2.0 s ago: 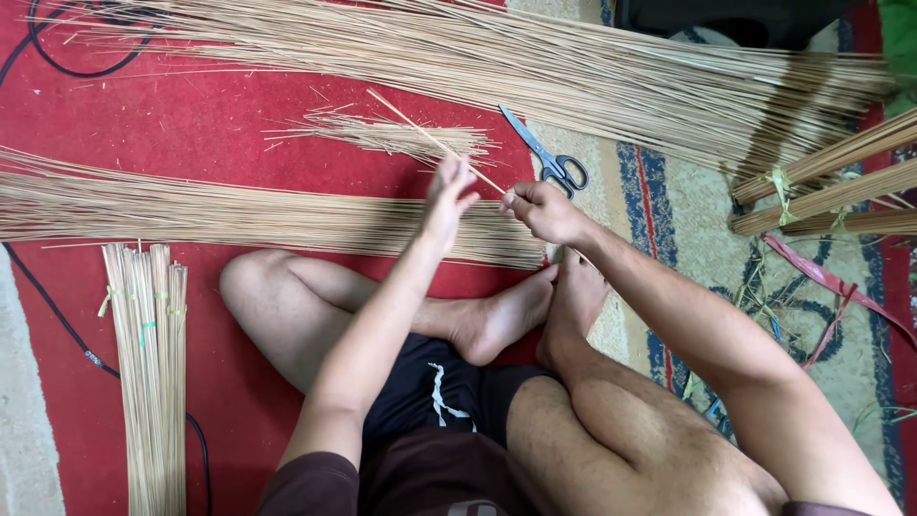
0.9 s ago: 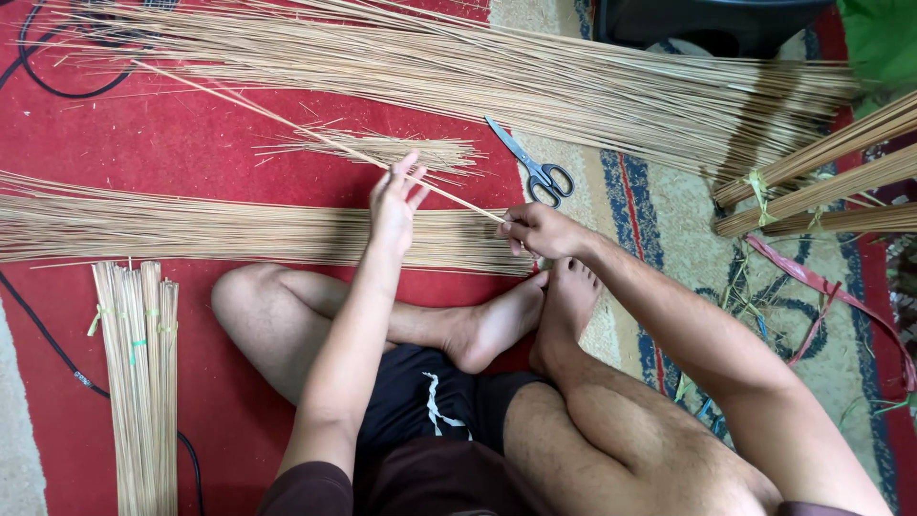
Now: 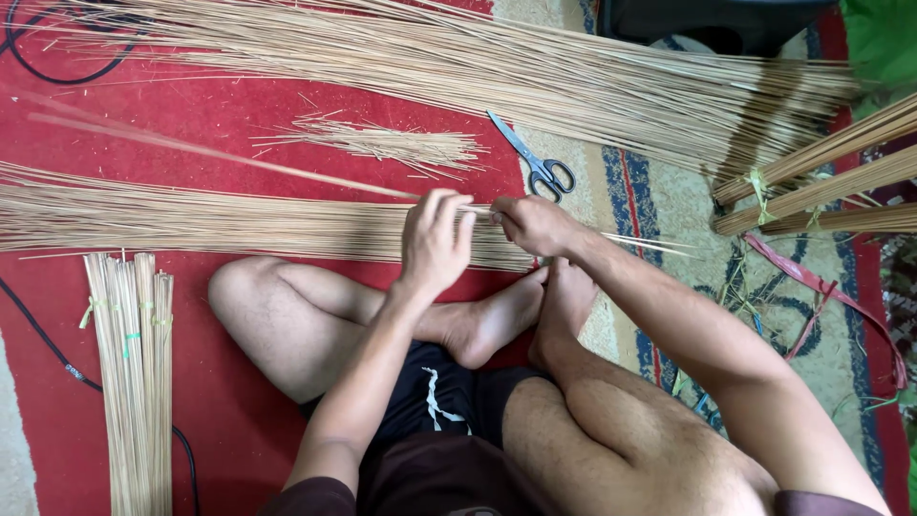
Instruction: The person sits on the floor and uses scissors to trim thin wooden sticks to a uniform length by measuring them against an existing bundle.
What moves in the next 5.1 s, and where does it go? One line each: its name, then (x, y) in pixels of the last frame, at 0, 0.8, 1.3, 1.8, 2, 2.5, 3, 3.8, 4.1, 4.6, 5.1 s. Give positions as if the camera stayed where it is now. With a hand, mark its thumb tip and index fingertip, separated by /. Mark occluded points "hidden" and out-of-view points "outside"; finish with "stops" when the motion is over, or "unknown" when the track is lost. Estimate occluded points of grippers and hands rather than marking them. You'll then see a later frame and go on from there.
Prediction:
scissors with black handles: (533, 161) (533, 161) (533, 161) (533, 161) (533, 161) (533, 161) (533, 161) (529, 159) (524, 190) (551, 191) (551, 191)
pair of thin wooden sticks: (358, 185) (350, 215) (290, 207) (297, 219) (297, 219) hidden hidden hidden hidden hidden hidden
left hand: (472, 215)/(473, 202) (461, 230)/(471, 220) (415, 217)/(422, 215) (407, 230)/(417, 227) (405, 230)/(413, 227) (415, 233)/(416, 214) (419, 235)/(418, 215) (419, 237)/(419, 221) (419, 228)/(420, 214) (464, 175)/(467, 163) (451, 178)/(456, 164)
right hand: (497, 218)/(505, 228) (496, 224)/(502, 227) (546, 218)/(540, 212) (539, 239)/(535, 232) (534, 241)/(531, 234) (552, 238)/(553, 222) (548, 237)/(546, 228) (539, 181)/(550, 164) (542, 198)/(550, 186) (531, 143)/(524, 118) (541, 117)/(534, 93)

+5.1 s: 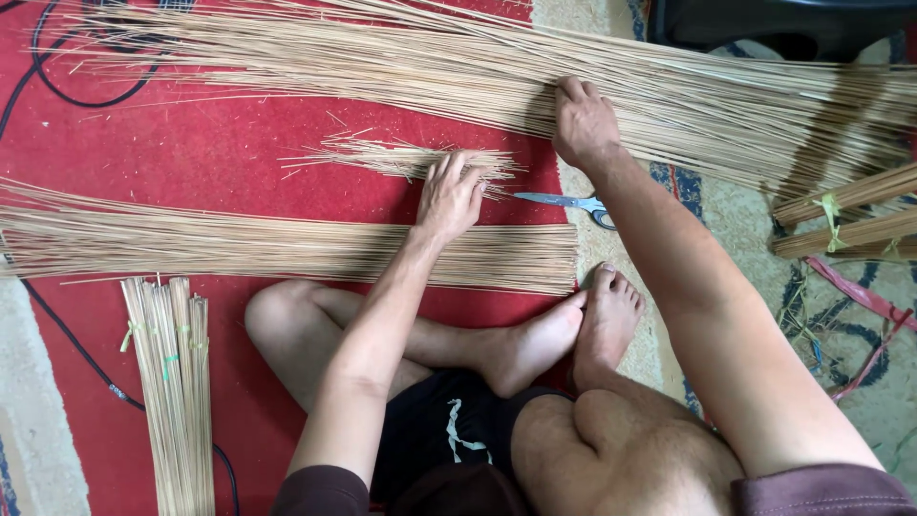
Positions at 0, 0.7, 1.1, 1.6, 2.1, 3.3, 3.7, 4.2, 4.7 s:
thin wooden stick: hidden (421, 160) (457, 174) (380, 178) (332, 189) (342, 219) (344, 222) hidden hidden
left hand: (479, 186)/(483, 171) (524, 173)/(530, 149) (445, 177)/(451, 173) (507, 181)/(506, 178) (497, 187)/(496, 180) (508, 237)/(506, 232) (505, 247)/(503, 240) (504, 235)/(500, 230) (517, 176)/(516, 170)
right hand: (571, 118)/(563, 93) (546, 163)/(542, 160) (612, 169)/(616, 164) (555, 184)/(557, 181) (578, 187)/(579, 181) (577, 241)/(576, 236) (579, 248)/(579, 243) (589, 217)/(592, 214) (606, 133)/(603, 138)

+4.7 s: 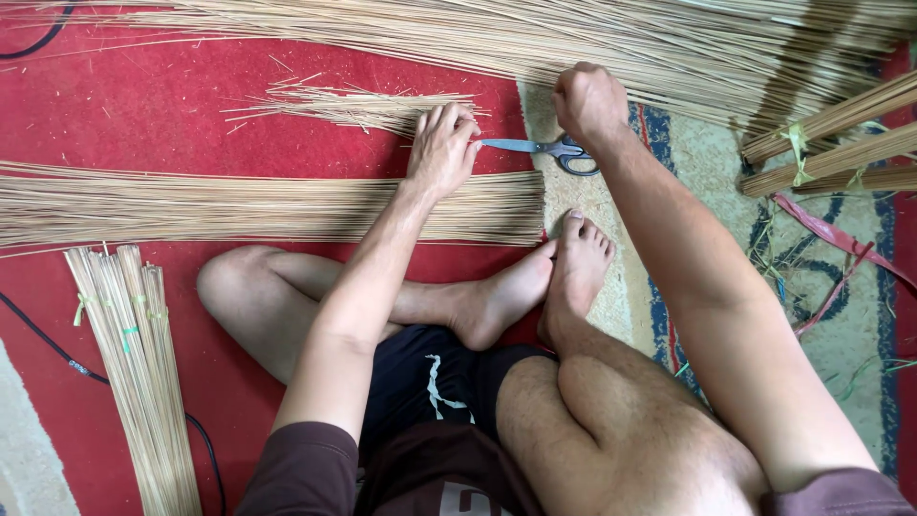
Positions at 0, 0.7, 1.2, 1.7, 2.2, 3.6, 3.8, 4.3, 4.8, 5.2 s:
thin wooden stick: hidden hidden (411, 97) (463, 137) (392, 153) (293, 175) (292, 176) (292, 176) (293, 175) (289, 206)
left hand: (475, 143)/(474, 136) (481, 144)/(477, 140) (494, 135)/(496, 120) (455, 145)/(464, 135) (474, 149)/(473, 140) (447, 168)/(442, 169) (445, 176)/(442, 174) (447, 181)/(444, 179) (446, 169)/(440, 168) (447, 130)/(449, 137)
right hand: (567, 93)/(564, 99) (584, 91)/(588, 87) (565, 105)/(561, 102) (537, 136)/(540, 133) (511, 146)/(516, 145) (529, 169)/(528, 168) (527, 176)/(528, 169) (526, 179)/(531, 175) (534, 165)/(530, 160) (548, 92)/(544, 83)

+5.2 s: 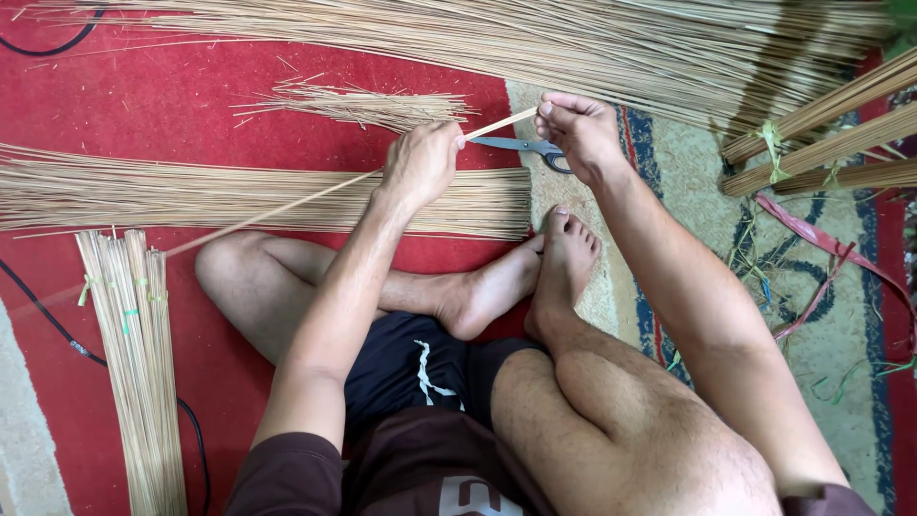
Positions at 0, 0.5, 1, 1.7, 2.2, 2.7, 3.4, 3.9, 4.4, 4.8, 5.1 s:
thin wooden stick: (294, 205) (319, 253) (295, 218) (320, 165) (393, 154) (451, 172) (517, 200) (568, 239) (545, 219) (494, 198) (500, 211)
left hand: (450, 139)/(452, 146) (470, 151)/(479, 158) (484, 174)/(493, 184) (494, 183)/(493, 188) (498, 178)/(496, 182) (471, 178)/(472, 179) (500, 191)/(498, 194) (477, 183)/(476, 184) (415, 129)/(392, 121) (427, 129)/(432, 111) (399, 117)/(406, 100)
right hand: (548, 107)/(545, 99) (549, 101)/(557, 78) (528, 157)/(524, 144) (511, 193)/(516, 191) (512, 191)/(516, 191) (525, 204)/(528, 205) (518, 207)/(514, 211) (518, 210)/(509, 215) (519, 199)/(507, 208) (501, 205)/(491, 213) (494, 207)/(484, 214)

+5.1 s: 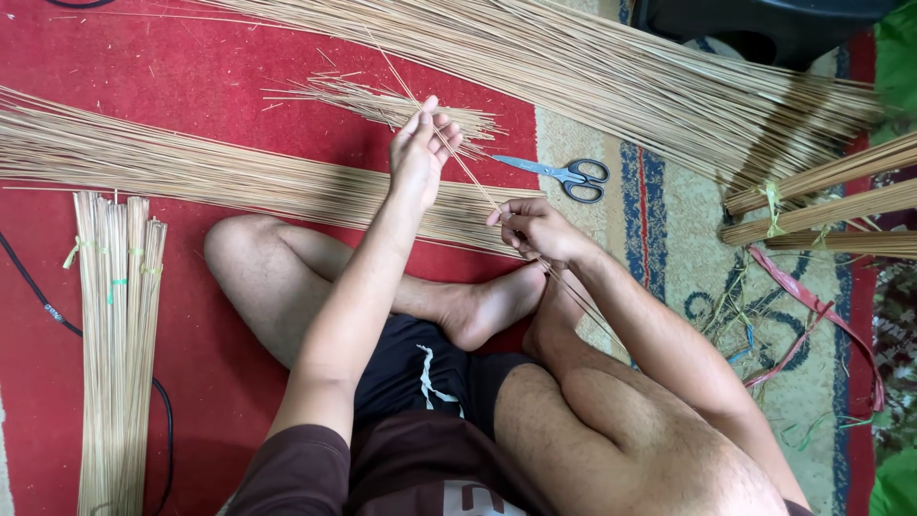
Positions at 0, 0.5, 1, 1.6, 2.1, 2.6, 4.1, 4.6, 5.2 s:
scissors with black handles: (556, 172) (556, 172) (565, 173) (530, 149) (522, 150) (525, 151) (563, 165) (523, 152) (523, 152)
thin wooden stick: (509, 221) (489, 229) (487, 245) (500, 246) (504, 249) (506, 251) (521, 255) (529, 251) (493, 216)
left hand: (422, 114)/(430, 99) (410, 126)/(412, 115) (443, 154)/(441, 136) (466, 163)/(464, 145) (475, 169)/(475, 149) (477, 171)/(476, 150) (445, 167)/(447, 159) (399, 123)/(399, 117) (387, 126)/(411, 120)
right hand: (507, 216)/(496, 221) (516, 216)/(515, 216) (597, 200)/(600, 184) (535, 172)/(569, 167) (521, 169)/(555, 164) (521, 169)/(558, 164) (601, 182)/(600, 162) (478, 190)/(471, 203) (462, 190)/(459, 205)

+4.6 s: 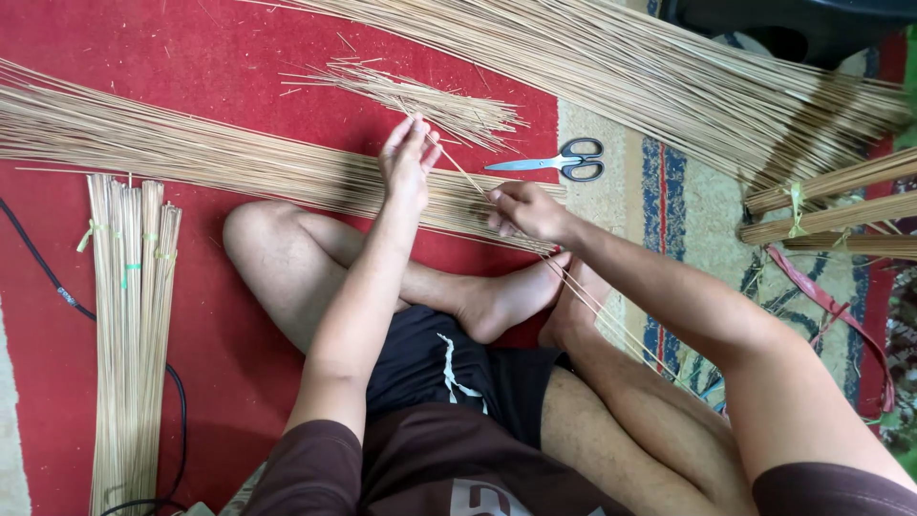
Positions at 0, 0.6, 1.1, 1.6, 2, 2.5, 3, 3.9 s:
thin wooden stick: (545, 255) (510, 219) (449, 177) (384, 129) (307, 113) (273, 112) (301, 148) (312, 156)
left hand: (416, 122)/(416, 115) (405, 125)/(429, 120) (421, 152)/(447, 144) (458, 170)/(474, 159) (410, 150)/(431, 138) (422, 155)/(435, 178) (469, 182)/(468, 187) (436, 187)/(436, 192)
right hand: (496, 192)/(487, 205) (480, 192)/(477, 207) (474, 195)/(469, 209) (472, 188)/(471, 205) (499, 196)/(500, 210) (517, 191)/(515, 202) (524, 196)/(531, 209) (558, 208)/(552, 204)

